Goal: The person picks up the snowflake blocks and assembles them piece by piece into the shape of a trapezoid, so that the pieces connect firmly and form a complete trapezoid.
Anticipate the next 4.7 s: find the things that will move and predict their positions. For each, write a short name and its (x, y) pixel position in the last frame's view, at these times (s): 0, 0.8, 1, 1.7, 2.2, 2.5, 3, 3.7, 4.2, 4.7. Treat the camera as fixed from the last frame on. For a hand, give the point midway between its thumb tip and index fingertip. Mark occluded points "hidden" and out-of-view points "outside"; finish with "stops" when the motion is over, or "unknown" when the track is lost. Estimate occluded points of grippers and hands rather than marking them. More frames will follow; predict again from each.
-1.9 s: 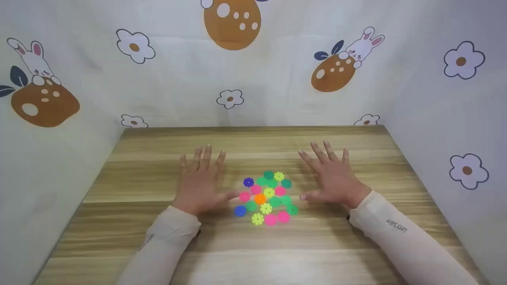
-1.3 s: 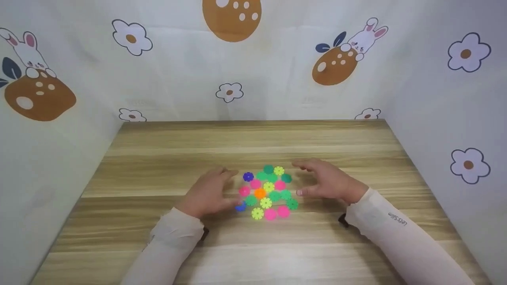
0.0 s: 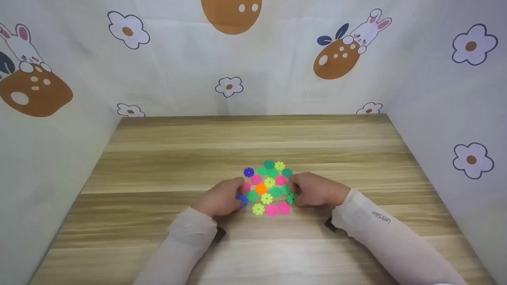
blue snowflake block: (243, 199) (258, 193) (257, 192) (258, 194) (258, 193) (259, 193) (259, 194) (258, 195) (253, 192) (253, 192)
green snowflake block: (291, 198) (273, 189) (272, 188) (269, 192) (269, 192) (269, 191) (269, 192) (267, 194) (262, 192) (262, 191)
left hand: (240, 201) (254, 193) (254, 192) (253, 193) (254, 194) (254, 194) (255, 194) (253, 193) stops
right hand: (295, 201) (270, 190) (269, 191) (265, 195) (265, 194) (265, 193) (265, 195) (266, 191) (285, 171) (283, 175)

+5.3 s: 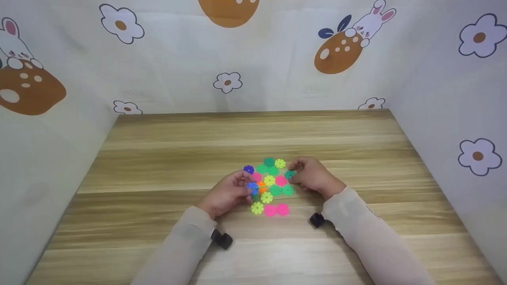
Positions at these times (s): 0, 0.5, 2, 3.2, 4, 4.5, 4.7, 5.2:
blue snowflake block: (252, 188) (251, 187) (252, 188) (252, 188) (246, 188) (242, 186) stops
dark teal snowflake block: (290, 175) (290, 177) (271, 184) (269, 186) (262, 187) (260, 186) stops
right hand: (285, 178) (286, 180) (269, 184) (267, 187) (264, 185) (278, 183) (284, 189) (286, 194)

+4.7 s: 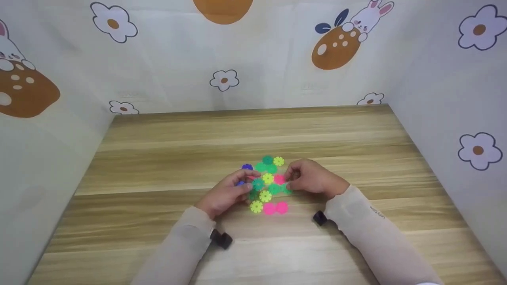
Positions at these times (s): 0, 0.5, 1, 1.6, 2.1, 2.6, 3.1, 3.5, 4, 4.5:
light green snowflake block: (286, 188) (287, 187) (271, 186) (271, 183) (270, 184) stops
right hand: (283, 187) (286, 192) (270, 185) (268, 185) (267, 186) (266, 190) (267, 192) (267, 191) (266, 191) (275, 171)

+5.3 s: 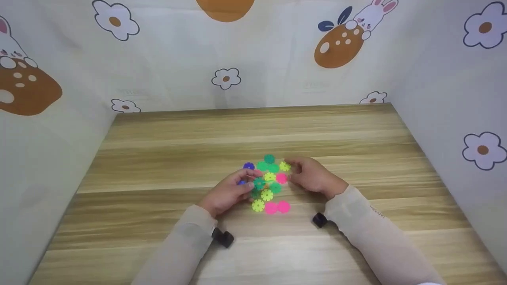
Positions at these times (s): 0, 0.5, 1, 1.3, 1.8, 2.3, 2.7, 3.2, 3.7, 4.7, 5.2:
blue snowflake block: (242, 183) (242, 182) (241, 182) (242, 182) (242, 183) (242, 185) (243, 185) (241, 186) (239, 206) stops
yellow snowflake block: (284, 166) (292, 175) (285, 173) (279, 175) (276, 177) (275, 180) (274, 180) (271, 176) (265, 177) stops
right hand: (285, 171) (288, 180) (281, 174) (277, 176) (275, 178) (275, 180) (274, 180) (271, 176) (270, 176) (280, 189) (280, 186)

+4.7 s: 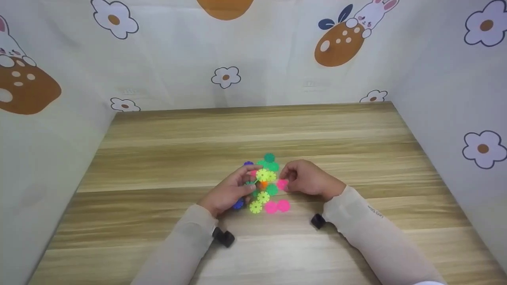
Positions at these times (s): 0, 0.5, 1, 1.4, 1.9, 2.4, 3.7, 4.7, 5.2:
pink snowflake block: (282, 184) (281, 182) (274, 175) (273, 176) (272, 176) (272, 179) (270, 174) stops
pink snowflake block: (284, 206) (284, 206) (284, 206) (284, 206) (284, 206) (284, 206) (284, 205) (281, 187) (278, 173)
right hand: (280, 187) (280, 185) (273, 177) (272, 179) (271, 178) (271, 181) (277, 196) (277, 188) (277, 174)

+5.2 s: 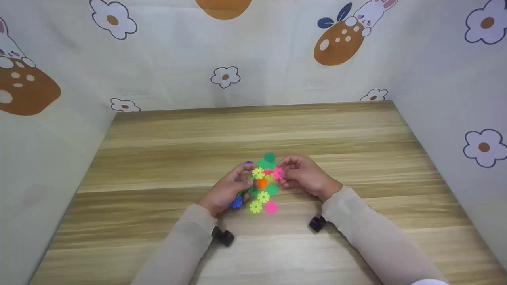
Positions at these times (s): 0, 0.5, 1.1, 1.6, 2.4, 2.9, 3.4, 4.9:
light green snowflake block: (273, 165) (273, 165) (278, 168) (283, 170) (282, 175) (283, 169) (282, 170) (280, 173)

